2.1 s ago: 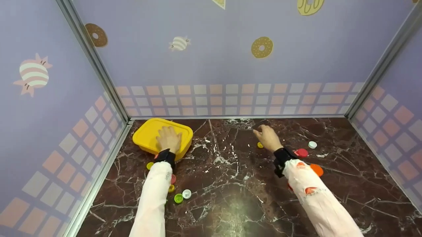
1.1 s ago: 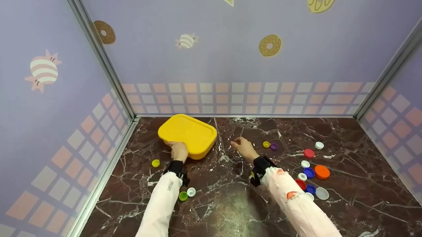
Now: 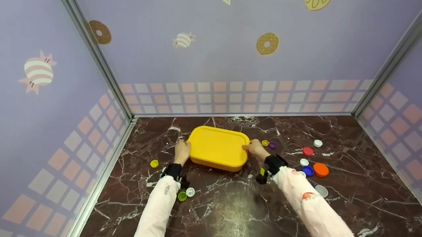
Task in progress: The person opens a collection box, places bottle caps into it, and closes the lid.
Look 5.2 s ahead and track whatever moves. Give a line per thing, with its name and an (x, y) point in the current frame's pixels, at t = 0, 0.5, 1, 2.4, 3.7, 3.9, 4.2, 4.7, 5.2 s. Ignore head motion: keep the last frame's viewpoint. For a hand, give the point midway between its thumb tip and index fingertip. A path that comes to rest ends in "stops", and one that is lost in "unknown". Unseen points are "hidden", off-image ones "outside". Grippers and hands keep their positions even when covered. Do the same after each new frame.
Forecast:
yellow plastic box: (217, 165) (238, 170) (242, 172) (242, 184) (222, 187) (256, 189) stops
yellow box lid: (218, 146) (238, 150) (242, 152) (243, 162) (245, 165) stops
left hand: (186, 139) (207, 147) (210, 151) (210, 159) stops
right hand: (241, 145) (261, 145) (265, 147) (269, 152) (221, 175) (217, 178) stops

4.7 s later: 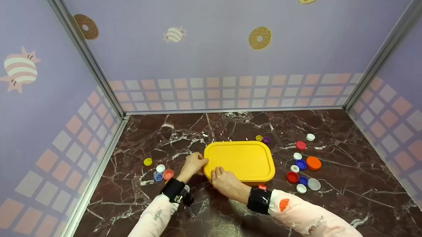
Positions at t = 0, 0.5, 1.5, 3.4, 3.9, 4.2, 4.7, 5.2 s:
yellow plastic box: (251, 184) (252, 183) (226, 178) (238, 165) stops
yellow box lid: (239, 161) (239, 160) (243, 152) (228, 124) (224, 129) (222, 132) stops
right hand: (212, 171) (213, 173) (219, 158) (248, 124) unknown

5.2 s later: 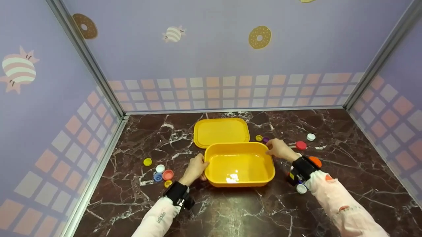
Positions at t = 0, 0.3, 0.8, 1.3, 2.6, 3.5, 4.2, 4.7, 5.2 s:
purple bottle cap: (266, 140) (266, 140) (266, 140) (266, 140) hidden (261, 138) (249, 157) (250, 160) (253, 163)
right hand: (263, 147) (264, 149) (268, 138) (265, 135) (265, 136) (254, 138) (246, 155) (248, 160) (245, 155)

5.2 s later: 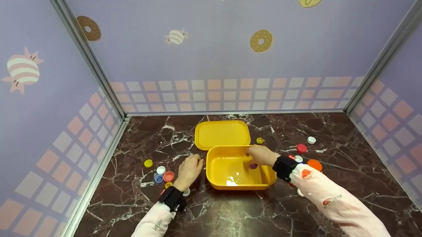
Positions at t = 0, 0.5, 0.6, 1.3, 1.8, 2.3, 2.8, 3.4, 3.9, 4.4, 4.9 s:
left hand: (198, 158) (178, 151) (171, 150) (155, 156) (149, 157) (165, 144) (207, 142) (232, 159) (240, 159) stops
right hand: (246, 158) (254, 140) (258, 139) (275, 148) (277, 151) (278, 152) (282, 154) (291, 157) (296, 158) (297, 158) (294, 154)

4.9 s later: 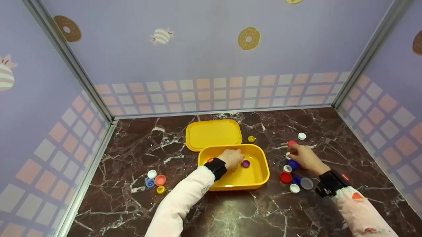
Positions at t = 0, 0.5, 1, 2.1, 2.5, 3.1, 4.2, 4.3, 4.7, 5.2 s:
translucent yellow bottle cap: (251, 139) (251, 139) (251, 139) (253, 140) (258, 138) (257, 132) (249, 167) (249, 168) (249, 171) (250, 172)
left hand: (235, 160) (233, 157) (230, 163) (226, 166) (225, 166) (220, 162) stops
right hand: (285, 151) (267, 137) (253, 135) (250, 139) (253, 138) (252, 133) (245, 168) stops

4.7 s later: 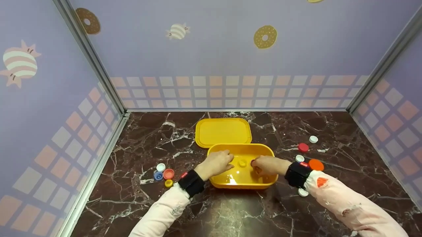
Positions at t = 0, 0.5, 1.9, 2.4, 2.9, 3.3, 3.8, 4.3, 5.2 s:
left hand: (229, 162) (228, 161) (175, 161) (172, 168) (170, 167) (178, 159) (200, 151) (221, 155) (232, 159)
right hand: (255, 170) (254, 169) (283, 152) (282, 154) (281, 156) (282, 156) (284, 156) (284, 156) (287, 158)

